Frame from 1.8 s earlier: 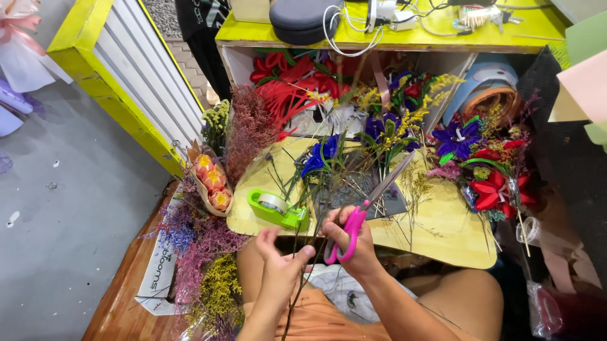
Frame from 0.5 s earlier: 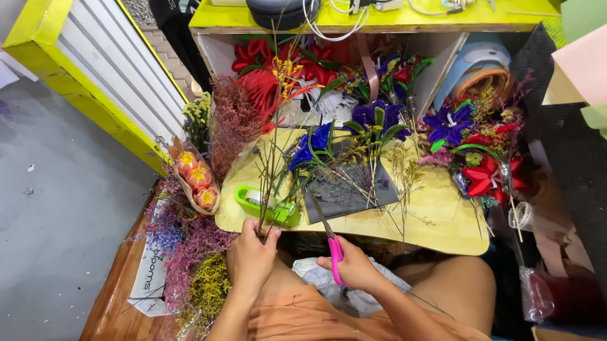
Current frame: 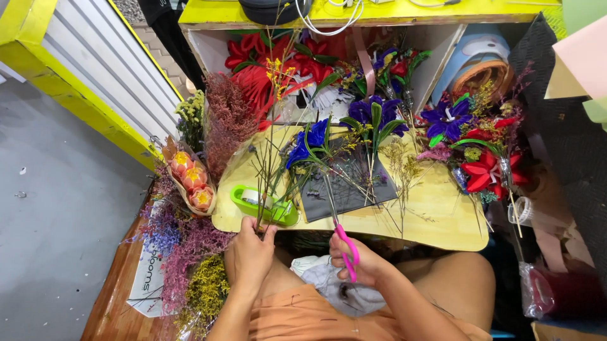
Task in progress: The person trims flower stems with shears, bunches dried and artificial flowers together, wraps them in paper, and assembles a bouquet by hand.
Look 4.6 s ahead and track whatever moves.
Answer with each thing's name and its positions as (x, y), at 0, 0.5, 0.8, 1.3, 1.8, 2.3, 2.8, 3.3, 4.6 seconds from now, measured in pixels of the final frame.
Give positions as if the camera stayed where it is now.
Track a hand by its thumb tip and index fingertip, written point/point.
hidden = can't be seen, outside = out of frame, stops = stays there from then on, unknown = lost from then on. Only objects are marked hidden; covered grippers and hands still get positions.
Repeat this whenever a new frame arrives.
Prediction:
pink-handled scissors: (339, 227) (332, 224) (336, 234) (340, 238) (364, 215) (346, 238) (332, 234) (344, 221) (342, 243)
bunch of dried yellow flower stems: (270, 152) (287, 155) (274, 156) (324, 164) (316, 169) (330, 170) (320, 196) (305, 201) (284, 226)
left hand: (273, 227)/(259, 230) (279, 236)/(266, 238) (274, 235)/(260, 236) (279, 239)/(270, 239) (283, 245)/(269, 245) (282, 248)/(270, 244) (283, 248)/(273, 244) (281, 245)/(270, 242) (278, 268)/(266, 264)
right hand: (333, 234)/(339, 246) (333, 229)/(332, 243) (323, 249)/(332, 253) (332, 259)/(347, 257) (350, 231)/(358, 237) (340, 253)/(356, 264) (321, 250)/(337, 254) (330, 237)/(339, 228) (354, 242)/(343, 267)

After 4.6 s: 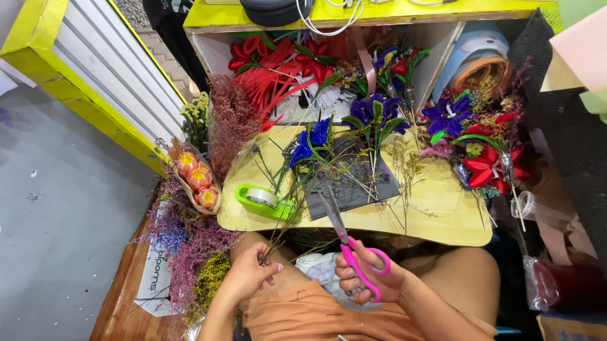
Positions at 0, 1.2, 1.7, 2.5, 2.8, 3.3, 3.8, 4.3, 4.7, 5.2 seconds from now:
pink-handled scissors: (345, 242) (350, 243) (346, 223) (375, 258) (389, 240) (371, 237) (343, 281) (376, 240) (393, 232) (387, 232)
bunch of dried yellow flower stems: (287, 225) (288, 227) (295, 227) (192, 241) (194, 245) (271, 238) (288, 247) (292, 242) (306, 239) hidden
left hand: (282, 267)/(270, 263) (284, 267)/(273, 261) (299, 257)/(286, 253) (217, 242)/(209, 237) (245, 239)/(237, 235) (292, 235)/(285, 235) (296, 237)/(292, 238) (319, 243)/(323, 246) (343, 238)/(346, 238) (378, 301)/(376, 305)
right hand: (356, 240)/(346, 265) (359, 245)/(355, 268) (339, 235)/(347, 243) (391, 276)/(392, 268) (397, 263)/(400, 256) (383, 257)/(378, 244) (353, 304)/(350, 286) (377, 258)/(385, 249) (380, 248)/(386, 240) (378, 254)/(384, 249)

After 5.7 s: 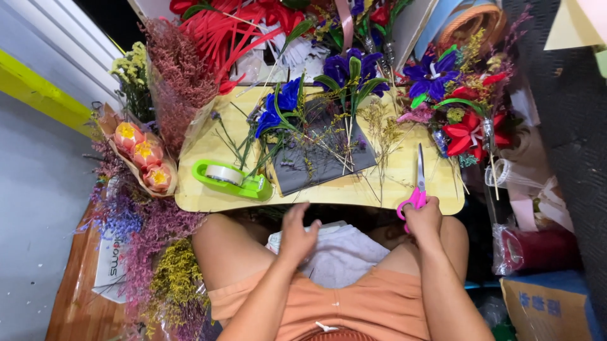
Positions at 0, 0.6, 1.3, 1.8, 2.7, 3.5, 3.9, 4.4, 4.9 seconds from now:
pink-handled scissors: (419, 191) (422, 169) stops
black gold-edged wrapping sheet: (322, 152) (322, 152) (322, 152) (322, 152) (322, 152) (321, 155) (323, 176) (320, 196) (298, 257)
left hand: (320, 227)/(312, 209) (323, 230)/(323, 225) (318, 221)/(320, 220) (306, 213)/(309, 213) (293, 190)/(293, 189) (300, 191)/(299, 187) (316, 228)/(310, 206) (285, 245)/(288, 234) (253, 287)/(255, 284)
right hand: (402, 206)/(419, 202) (362, 184)/(369, 171) (332, 169)/(323, 155) (314, 190)/(306, 181) (319, 206)/(319, 196) (325, 186)/(325, 179) (329, 200)/(326, 194) (330, 237)/(327, 230) (342, 267)/(340, 263)

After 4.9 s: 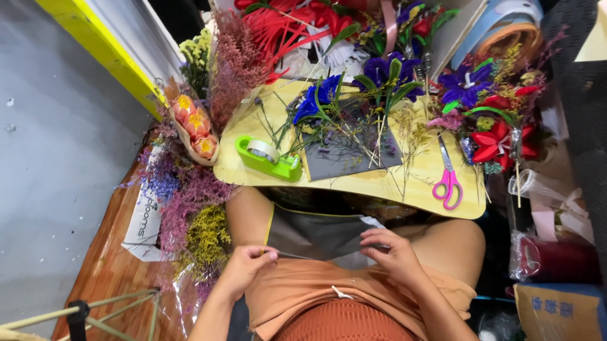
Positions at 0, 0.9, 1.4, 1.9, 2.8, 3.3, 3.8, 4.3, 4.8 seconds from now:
black gold-edged wrapping sheet: (321, 237) (274, 236) (281, 245) (279, 255) (282, 259) (285, 264) (286, 262) (287, 266) (287, 272)
left hand: (277, 254)/(280, 253) (233, 288)/(234, 287) (237, 283)/(233, 277) (227, 302)/(241, 295) (236, 297)/(219, 296) (227, 307)/(237, 293) (238, 290)/(234, 295) (239, 297)/(237, 292) (239, 297)/(238, 288)
right hand: (362, 249)/(361, 245) (332, 248)/(333, 242) (333, 247)/(340, 236) (337, 247)/(336, 245) (333, 254)/(336, 258) (347, 252)/(335, 247) (339, 246)/(344, 251) (337, 251)/(347, 255) (337, 260)/(338, 255)

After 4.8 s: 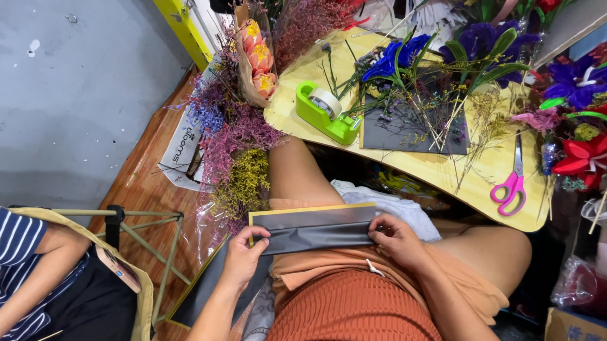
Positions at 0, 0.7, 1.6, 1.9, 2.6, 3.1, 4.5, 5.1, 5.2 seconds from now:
black gold-edged wrapping sheet: (314, 230) (328, 227) (327, 237) (324, 231) (354, 211) (424, 185) (451, 199) stops
purple artificial lily with green leaves: (488, 49) (488, 49) (488, 49) (488, 49) (488, 49) (488, 49) (523, 29) outside outside
left hand: (266, 241)/(267, 233) (287, 230)/(295, 224) (301, 250)/(301, 238) (305, 236)/(307, 231) (353, 214)/(350, 212) (396, 154)/(399, 154) (492, 78)/(491, 73) (534, 17)/(541, 16) (523, 26)/(534, 24)
right hand: (370, 232)/(373, 228) (341, 239)/(333, 224) (342, 246)/(335, 240) (348, 244)/(342, 239) (367, 233)/(374, 226) (428, 172)/(428, 168) (469, 184)/(471, 175) stops

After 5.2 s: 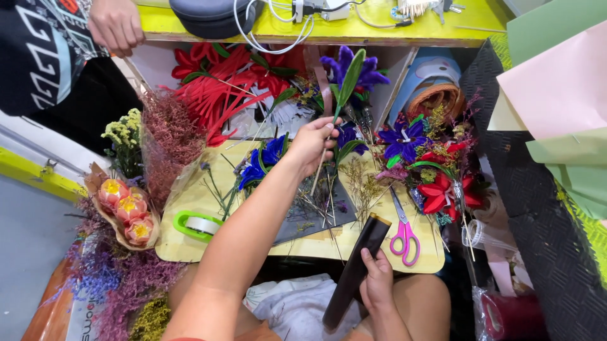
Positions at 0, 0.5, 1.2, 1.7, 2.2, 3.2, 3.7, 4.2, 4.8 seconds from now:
black gold-edged wrapping sheet: (357, 271) (357, 267) (343, 289) (338, 298) (338, 297) (342, 271) (354, 278) (374, 302) (394, 314)
purple artificial lily with green leaves: (352, 74) (363, 156) (356, 234) (356, 238) (370, 247) (369, 218) (374, 215) (411, 240) (451, 266)
left hand: (332, 125)/(342, 120) (310, 209)/(323, 192) (319, 266)/(312, 283) (315, 273)/(328, 268) (323, 290)/(322, 307) (334, 273)/(339, 280) (341, 272)/(343, 285) (360, 288)/(347, 311) (371, 300)/(368, 320)
right hand: (364, 250)/(365, 240) (355, 258)/(354, 249) (344, 285)/(344, 275) (326, 279)/(332, 285) (334, 285)/(325, 265) (342, 265)/(343, 259) (348, 264)/(366, 281) (376, 295)/(362, 281) (392, 315)/(387, 295)

